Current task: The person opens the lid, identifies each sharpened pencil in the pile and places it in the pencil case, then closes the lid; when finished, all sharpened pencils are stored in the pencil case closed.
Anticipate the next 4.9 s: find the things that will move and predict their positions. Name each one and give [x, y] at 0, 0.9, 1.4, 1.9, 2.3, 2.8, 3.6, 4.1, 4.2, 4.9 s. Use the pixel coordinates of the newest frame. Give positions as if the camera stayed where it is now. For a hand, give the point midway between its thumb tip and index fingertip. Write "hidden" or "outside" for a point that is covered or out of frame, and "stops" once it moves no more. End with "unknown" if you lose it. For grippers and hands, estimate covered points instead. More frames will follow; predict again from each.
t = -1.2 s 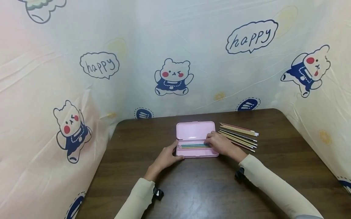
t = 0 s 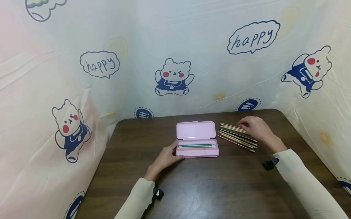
tan pencil: [237, 129] [237, 129] [237, 129] [237, 129] [238, 129] [238, 129] [238, 127] [234, 124] [232, 123] [215, 124]
right hand: [235, 126] [251, 133] [249, 134] [247, 135] [246, 135] [246, 134] [248, 129] [244, 126] [243, 126] [228, 126]

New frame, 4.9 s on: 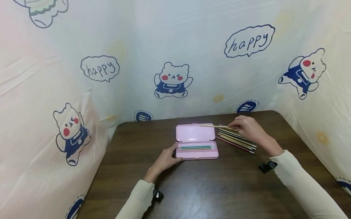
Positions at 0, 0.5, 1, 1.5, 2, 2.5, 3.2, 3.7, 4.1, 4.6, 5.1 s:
tan pencil: [213, 126] [204, 134] [198, 142] [196, 144] stops
right hand: [227, 127] [214, 133] [206, 140] [202, 144] [201, 145] [207, 137] [231, 127] [244, 127] [248, 130] [248, 132] [245, 132]

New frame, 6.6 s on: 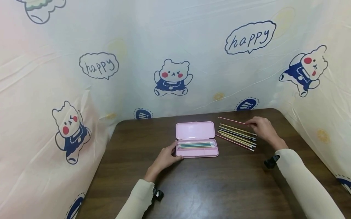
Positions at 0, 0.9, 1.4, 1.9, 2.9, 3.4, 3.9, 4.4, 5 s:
red pencil: [235, 121] [214, 123] [205, 128] [198, 135] [196, 142] stops
right hand: [244, 125] [227, 124] [215, 128] [205, 133] [202, 141] [202, 142] [213, 133] [228, 134] [237, 143]

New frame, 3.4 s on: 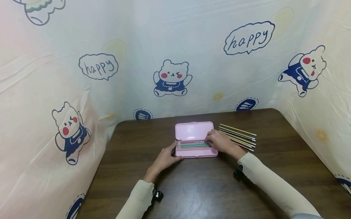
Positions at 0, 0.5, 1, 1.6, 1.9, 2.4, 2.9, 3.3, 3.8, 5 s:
yellow pencil: [236, 140] [236, 140] [236, 140] [236, 140] [235, 139] [235, 139] [235, 138] [231, 134] [212, 132] [196, 144]
right hand: [201, 142] [212, 133] [228, 134] [237, 143] [236, 144] [237, 144] [237, 140] [232, 135] [215, 134] [199, 144]

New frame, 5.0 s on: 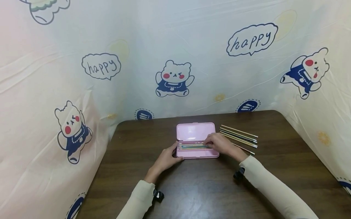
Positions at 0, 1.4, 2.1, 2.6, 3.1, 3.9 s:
right hand: [200, 145] [198, 124] [198, 125] [192, 141] [188, 153] [187, 155]

